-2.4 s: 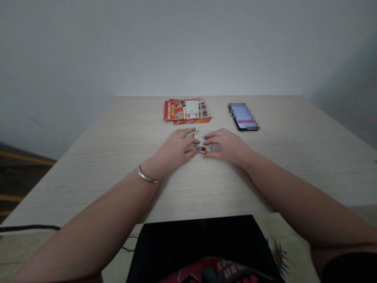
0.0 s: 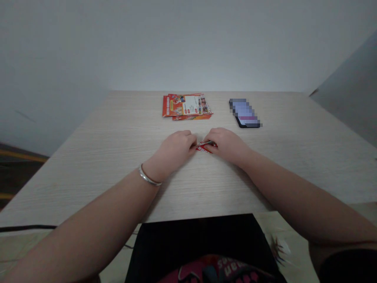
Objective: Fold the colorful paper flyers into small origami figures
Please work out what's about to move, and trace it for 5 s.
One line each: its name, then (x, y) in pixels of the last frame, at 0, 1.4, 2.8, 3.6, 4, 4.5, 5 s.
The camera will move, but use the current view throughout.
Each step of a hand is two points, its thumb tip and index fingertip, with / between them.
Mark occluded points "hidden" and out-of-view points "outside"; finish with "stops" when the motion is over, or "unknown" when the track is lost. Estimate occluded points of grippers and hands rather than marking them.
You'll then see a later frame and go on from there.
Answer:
left hand: (193, 146)/(192, 149) (197, 147)/(195, 150) (198, 146)/(198, 147) (196, 151)/(202, 147) (183, 148)/(182, 152) (200, 157)/(203, 146) (199, 158)/(203, 144)
right hand: (205, 146)/(203, 146) (215, 148)/(214, 148) (208, 148)/(207, 147) (217, 145)/(210, 148) (217, 146)/(214, 149) (211, 145)/(208, 146) (209, 146)/(207, 142)

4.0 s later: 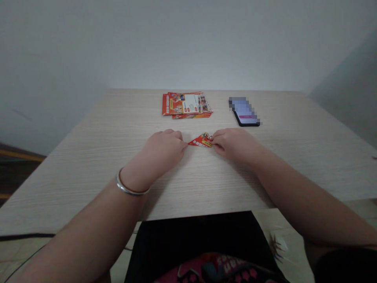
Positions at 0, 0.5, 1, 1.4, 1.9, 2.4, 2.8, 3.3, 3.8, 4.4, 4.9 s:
left hand: (182, 148)/(181, 151) (198, 156)/(201, 145) (197, 157)/(201, 143) (200, 149)/(200, 146) (199, 148)/(199, 134) (194, 144)/(197, 133) (195, 149)/(195, 132) (196, 149)/(196, 136) (197, 144)/(197, 141) (194, 154)/(200, 148) (200, 160)/(197, 138)
right hand: (215, 145)/(213, 148) (209, 144)/(207, 145) (207, 145)/(205, 141) (204, 149)/(206, 147) (201, 147)/(203, 141) (200, 148)/(203, 140) (204, 148)/(201, 137) (200, 149)/(198, 135) (202, 147)/(200, 140) (210, 146)/(199, 143) (206, 144)/(201, 143)

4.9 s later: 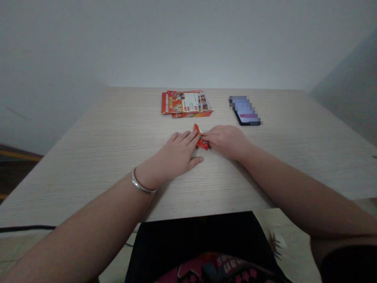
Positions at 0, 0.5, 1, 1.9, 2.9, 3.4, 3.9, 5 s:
left hand: (202, 159)/(199, 136) (205, 157)/(200, 136) (203, 155)/(199, 136) (201, 153)/(204, 138) (193, 140)/(195, 123) (195, 140)/(200, 140) (197, 145)/(200, 145) (195, 141)/(196, 134)
right hand: (208, 143)/(203, 142) (209, 138)/(204, 138) (214, 137)/(205, 137) (207, 140)/(207, 130) (205, 142)/(201, 128) (213, 139)/(206, 140) (211, 143)/(204, 143) (204, 144)/(205, 135)

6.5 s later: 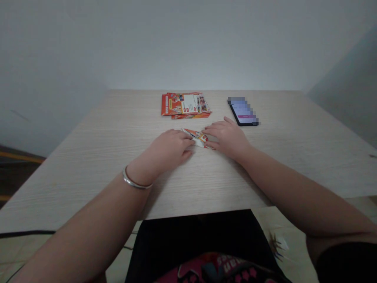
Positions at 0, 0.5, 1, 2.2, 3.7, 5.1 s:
colorful folded origami paper: (199, 138) (200, 138) (204, 138) (198, 135) (202, 139) (200, 147)
left hand: (191, 151)/(193, 147) (198, 162)/(196, 139) (208, 165)/(207, 144) (186, 151)/(180, 138) (200, 148)/(202, 150) (196, 150)/(197, 154)
right hand: (205, 143)/(201, 135) (207, 140)/(201, 133) (211, 136)/(200, 133) (208, 151)/(205, 130) (208, 145)/(205, 147) (203, 152)/(203, 154)

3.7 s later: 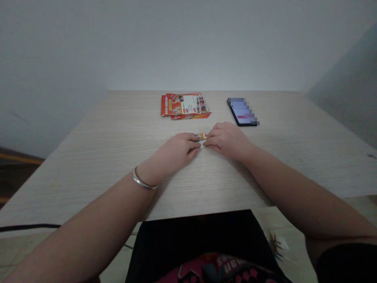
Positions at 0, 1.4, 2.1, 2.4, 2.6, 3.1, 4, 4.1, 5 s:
colorful folded origami paper: (202, 139) (199, 147) (200, 148) (200, 148) (200, 147) (200, 148) (200, 147) stops
left hand: (199, 149)/(202, 150) (196, 151)/(196, 154) (196, 150)/(192, 154) (197, 149)/(192, 154) (196, 150)/(192, 153) (196, 150)/(192, 154) (191, 149)/(187, 136) (188, 147)/(188, 134) (194, 155)/(194, 158)
right hand: (207, 145)/(205, 147) (203, 153)/(203, 155) (203, 150)/(207, 153) (203, 149)/(207, 152) (202, 150)/(209, 152) (202, 149)/(209, 152) (204, 150)/(213, 150) (204, 149)/(213, 150) (210, 149)/(218, 147)

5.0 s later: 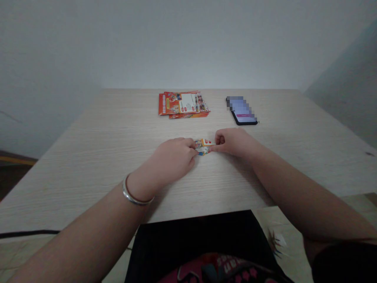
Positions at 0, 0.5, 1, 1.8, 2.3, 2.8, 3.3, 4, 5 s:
left hand: (193, 156)/(193, 159) (195, 156)/(188, 157) (195, 155)/(200, 150) (192, 150)/(197, 142) (196, 152)/(196, 150) (193, 148)/(195, 152) (196, 152)/(196, 149) (194, 147)/(191, 150) (195, 149)/(191, 152)
right hand: (210, 149)/(218, 147) (208, 149)/(216, 147) (206, 151)/(212, 157) (201, 153)/(197, 155) (203, 151)/(201, 150) (203, 150)/(202, 149) (202, 150)/(204, 150) (200, 151)/(199, 149) (203, 150)/(203, 151)

